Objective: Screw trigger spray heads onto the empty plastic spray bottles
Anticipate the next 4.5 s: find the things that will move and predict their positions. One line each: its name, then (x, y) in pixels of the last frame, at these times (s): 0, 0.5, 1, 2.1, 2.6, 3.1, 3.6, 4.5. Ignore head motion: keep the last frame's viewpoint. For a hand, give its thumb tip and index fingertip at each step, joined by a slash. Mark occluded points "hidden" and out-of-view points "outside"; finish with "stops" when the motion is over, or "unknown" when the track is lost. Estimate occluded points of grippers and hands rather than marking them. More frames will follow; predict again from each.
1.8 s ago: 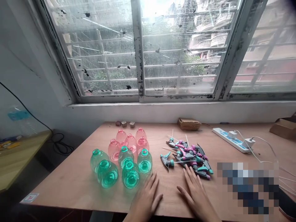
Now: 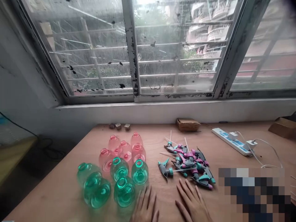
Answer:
green plastic bottle: (124, 192) (124, 192) (124, 192) (133, 195) (148, 203) (157, 207) (157, 206) (162, 203)
gray and teal trigger spray head: (164, 170) (164, 170) (164, 170) (166, 179) outside (223, 212) (192, 196) (195, 201)
left hand: (152, 206)/(156, 190) (152, 212)/(157, 192) (157, 218)/(156, 192) (135, 201)/(127, 179) (151, 216)/(145, 191) outside/(154, 197) outside/(144, 189) outside/(156, 186)
right hand: (177, 200)/(174, 184) (178, 205)/(174, 186) (175, 206)/(174, 184) (168, 191)/(166, 177) outside outside/(210, 214) (186, 206)/(182, 195) (181, 206)/(183, 200)

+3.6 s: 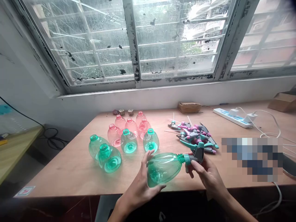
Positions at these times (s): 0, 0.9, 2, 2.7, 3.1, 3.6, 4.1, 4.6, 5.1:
green plastic bottle: (164, 168) (169, 164) stops
gray and teal trigger spray head: (197, 155) (200, 160) (202, 162) (200, 161) (203, 161) (203, 161) (202, 161) (200, 158) (200, 158)
left hand: (161, 185)/(152, 151) (169, 175)/(162, 150) (166, 180)/(151, 149) (166, 180)/(153, 147) (169, 180)/(154, 149) (168, 179)/(154, 147) (167, 181)/(155, 149) stops
right hand: (192, 159)/(187, 154) (187, 161)/(188, 160) (189, 164)/(187, 163) (187, 166)/(186, 163) (189, 163)/(189, 164) (189, 163)/(189, 162) (189, 164)/(187, 162) (189, 161)/(188, 160) (188, 160)/(187, 159)

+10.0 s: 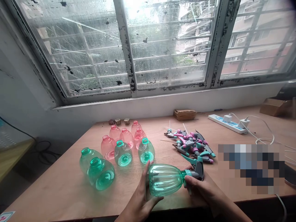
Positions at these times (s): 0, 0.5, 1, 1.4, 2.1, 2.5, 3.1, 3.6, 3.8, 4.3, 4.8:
left hand: (161, 199)/(149, 162) (162, 205)/(152, 164) (162, 205)/(153, 164) (162, 205)/(151, 164) (162, 209)/(150, 164) (160, 201)/(151, 163) (160, 202)/(149, 162) (160, 197)/(150, 163) (162, 201)/(149, 163) (163, 204)/(148, 163) (162, 201)/(147, 162)

